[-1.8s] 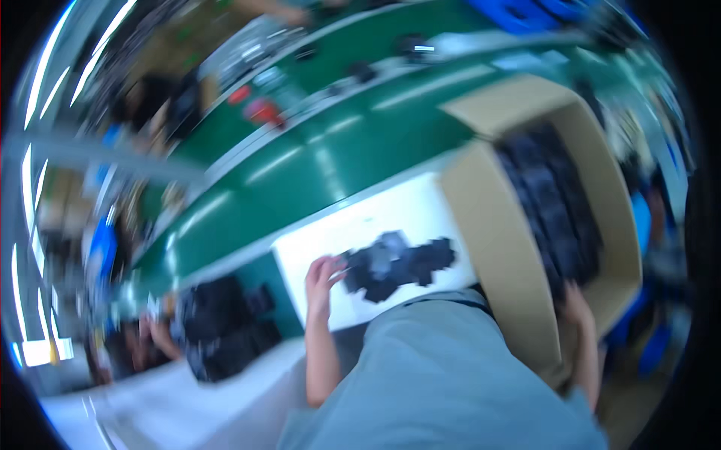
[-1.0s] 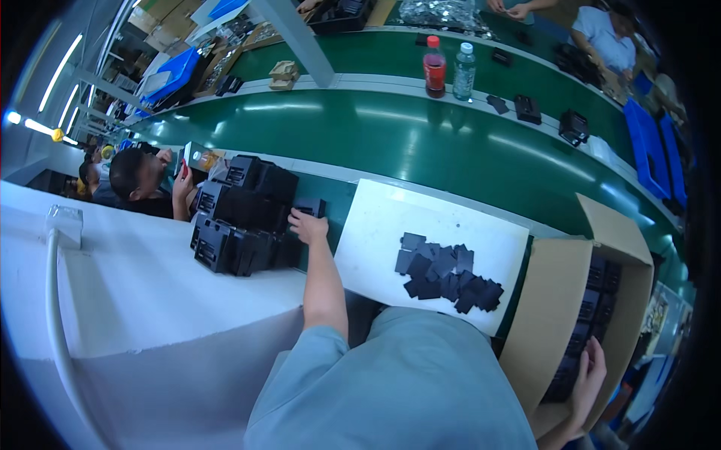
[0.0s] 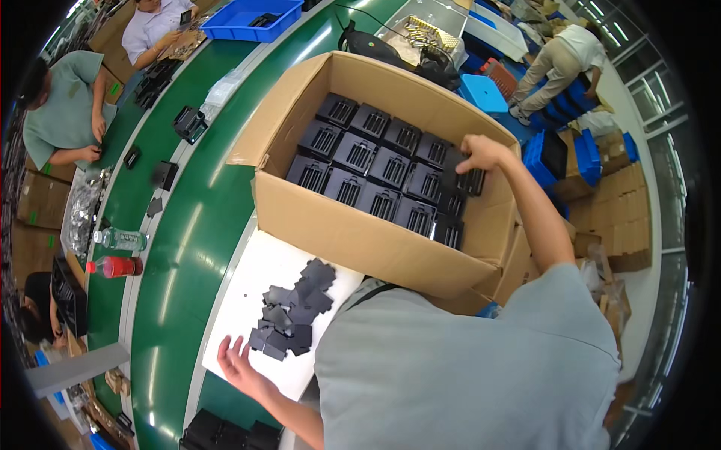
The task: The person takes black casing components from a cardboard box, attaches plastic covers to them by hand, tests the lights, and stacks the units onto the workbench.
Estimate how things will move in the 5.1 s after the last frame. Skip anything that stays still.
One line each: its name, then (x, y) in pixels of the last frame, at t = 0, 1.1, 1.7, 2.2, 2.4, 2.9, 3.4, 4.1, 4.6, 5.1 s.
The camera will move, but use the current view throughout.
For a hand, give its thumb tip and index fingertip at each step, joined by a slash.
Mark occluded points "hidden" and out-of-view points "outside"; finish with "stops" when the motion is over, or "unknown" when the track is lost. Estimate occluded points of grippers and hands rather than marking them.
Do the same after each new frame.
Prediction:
black plastic casing: (471, 178) hidden hidden hidden hidden hidden (454, 174) (454, 174) hidden hidden
black plastic casing: outside outside outside outside outside outside (280, 376) (279, 289) (453, 150) (460, 159)
left hand: (232, 352)/(226, 341) (281, 391)/(280, 383) (312, 404)/(309, 397) (308, 402)/(306, 395) (309, 399)/(305, 393) (293, 407)/(292, 400) (276, 378)/(274, 358) (261, 304)/(257, 291) (251, 318)/(256, 295) (245, 324)/(249, 302)
right hand: (461, 174)/(464, 154) outside/(226, 434) outside outside/(226, 446) outside/(228, 449) outside/(230, 442) (285, 376)/(250, 344) (290, 323)/(269, 256) (453, 179)/(442, 127) (458, 179)/(461, 146)

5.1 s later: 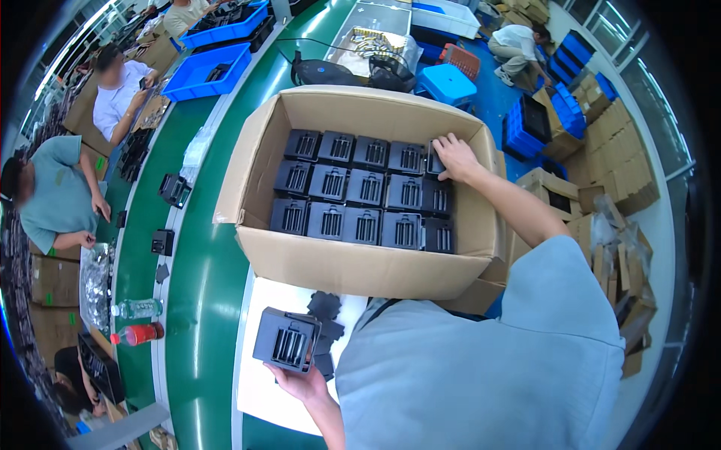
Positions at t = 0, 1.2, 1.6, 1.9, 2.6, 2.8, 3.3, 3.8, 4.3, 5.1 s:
black plastic casing: (286, 340) (296, 265) (305, 183) (291, 213) (294, 211) (294, 211) (302, 212) hidden hidden hidden
black plastic casing: hidden (286, 304) (284, 295) (291, 305) (313, 160) (299, 168) (291, 170) stops
black plastic casing: (162, 242) (162, 242) (162, 242) (162, 242) (162, 242) (162, 242) (162, 242) (161, 247) (198, 288) (301, 424)
black plastic casing: (173, 189) (173, 189) (173, 189) (173, 189) (173, 189) (173, 189) (173, 189) (173, 189) (173, 194) (251, 391)
black plastic casing: hidden hidden hidden hidden hidden hidden (185, 197) (185, 197) (198, 267) (251, 396)
left hand: (263, 364)/(263, 343) (261, 312)/(263, 291) (257, 322)/(266, 300) (280, 324)/(268, 310) (292, 329)/(289, 318) (294, 342)/(295, 335) (226, 307)/(228, 306) (178, 235)/(155, 251) (224, 287)/(194, 294) (320, 408)/(300, 431)
right hand: (442, 178)/(437, 145) (303, 255)/(298, 237) (309, 179)/(313, 168) (298, 209)/(299, 193) (316, 157)/(316, 148) (306, 158)/(309, 147) (318, 216)/(322, 204) (204, 161)/(205, 146) (181, 209)/(171, 182) (271, 385)/(251, 397)

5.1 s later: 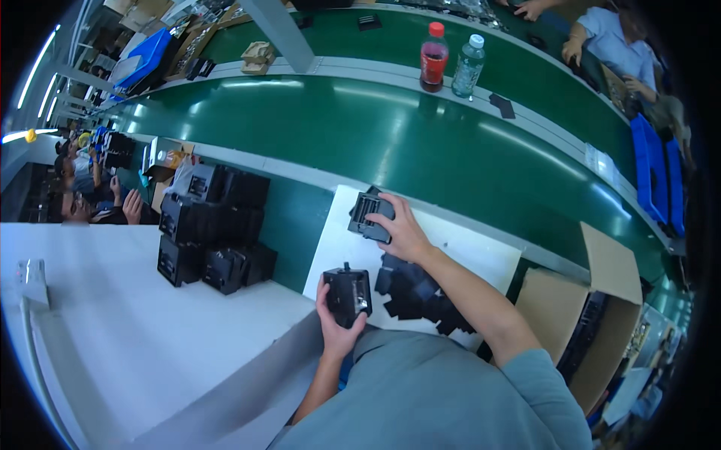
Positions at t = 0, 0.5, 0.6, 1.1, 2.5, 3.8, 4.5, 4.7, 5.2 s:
black plastic casing: (347, 296) (342, 291) (344, 291) (348, 281) (366, 279) (461, 316) (525, 364) (512, 362) (567, 402)
black plastic casing: (373, 215) (420, 243) (466, 274) (592, 366) (577, 345) stops
black plastic casing: (363, 209) (359, 226) stops
left hand: (365, 313)/(328, 285) (355, 300)/(331, 275) (354, 299)/(329, 274) (344, 280)/(324, 257) (358, 280)/(340, 252) (430, 309)/(429, 268) (478, 338)/(515, 305) (470, 335)/(502, 303) (514, 371)/(564, 363)
right hand: (382, 241)/(370, 218) (424, 274)/(423, 242) (460, 304)/(465, 274) (564, 368)/(593, 363) (557, 338)/(578, 339) (585, 314)/(600, 306) (585, 296)/(601, 299) (587, 288)/(603, 293) (532, 392)/(567, 361)

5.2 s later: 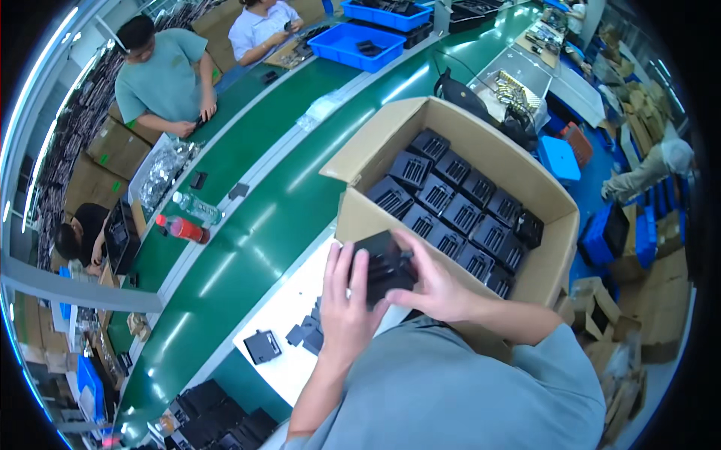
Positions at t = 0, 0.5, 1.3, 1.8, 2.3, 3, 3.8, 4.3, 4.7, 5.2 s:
black plastic casing: (383, 268) (443, 207) hidden hidden hidden hidden hidden hidden (457, 221) hidden
black plastic casing: hidden hidden (240, 442) (240, 442) (240, 442) (240, 435) (246, 411) (312, 381) (326, 338) (450, 193)
black plastic casing: hidden hidden hidden hidden hidden hidden (262, 417) (313, 387) (311, 340) (330, 321)
left hand: (380, 297)/(360, 255) (304, 351)/(292, 341) (300, 377)/(290, 375) (304, 386)/(302, 383) (342, 410)/(340, 405) (348, 415)/(347, 410) (334, 406)/(332, 400) (298, 391)/(311, 367) (299, 349)/(313, 326) (297, 335)/(311, 314)
right hand: (394, 291)/(398, 233) (452, 204)/(456, 196) (428, 203)/(428, 190) (336, 215)/(327, 204) (246, 431)/(247, 404) (250, 441)/(245, 415) (247, 407)/(248, 390) (316, 387)/(294, 358) (335, 343)/(325, 300) (452, 194)/(452, 173)

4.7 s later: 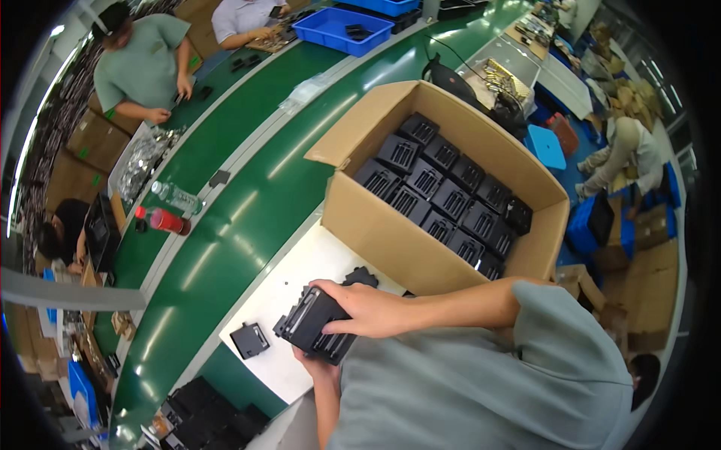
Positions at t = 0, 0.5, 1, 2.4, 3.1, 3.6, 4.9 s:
black plastic casing: (319, 325) (439, 177) (425, 172) (451, 155) (432, 164) (432, 164) hidden
black plastic casing: (302, 328) (320, 308) (328, 306) (340, 277) (338, 293) (323, 313) (288, 360)
left hand: (290, 339)/(303, 315) (287, 324)/(300, 302) (295, 320)/(307, 298) (335, 293)/(316, 274) (322, 316)/(304, 298) (313, 345)/(312, 348) (294, 371)/(288, 358)
right hand: (330, 330)/(316, 285) (440, 178)/(439, 158) (423, 174)/(422, 157) (458, 148)/(463, 143) (352, 300)/(328, 261) (335, 325)/(315, 284) (290, 369)/(261, 331)

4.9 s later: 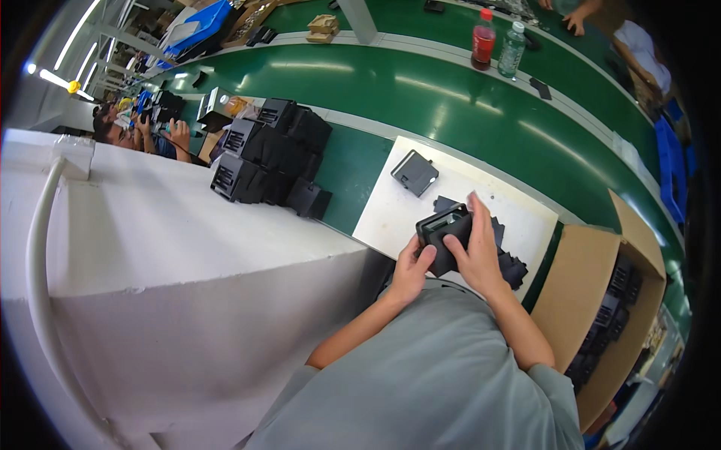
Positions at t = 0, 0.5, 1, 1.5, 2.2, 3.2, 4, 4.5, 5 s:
black plastic casing: (445, 236) (435, 251) (431, 254) (428, 250) (423, 251) (371, 203) stops
black plastic casing: (308, 198) (308, 198) (308, 198) (308, 198) (308, 198) (308, 198) (347, 206) (391, 241) (386, 239)
left hand: (433, 245)/(437, 230) (428, 276)/(420, 240) (386, 261)/(393, 253) (385, 258)/(386, 256) (404, 269)/(385, 261) (378, 279)/(381, 274) (364, 263)/(360, 245) (370, 267)/(365, 263) (376, 261)/(363, 257)
right hand: (442, 244)/(471, 198) (497, 186)/(486, 164) (428, 282)/(439, 215) (425, 274)/(434, 213) (419, 272)/(430, 218) (375, 215)/(367, 180) (368, 222)/(348, 210) (402, 259)/(395, 252) (407, 263)/(388, 245)

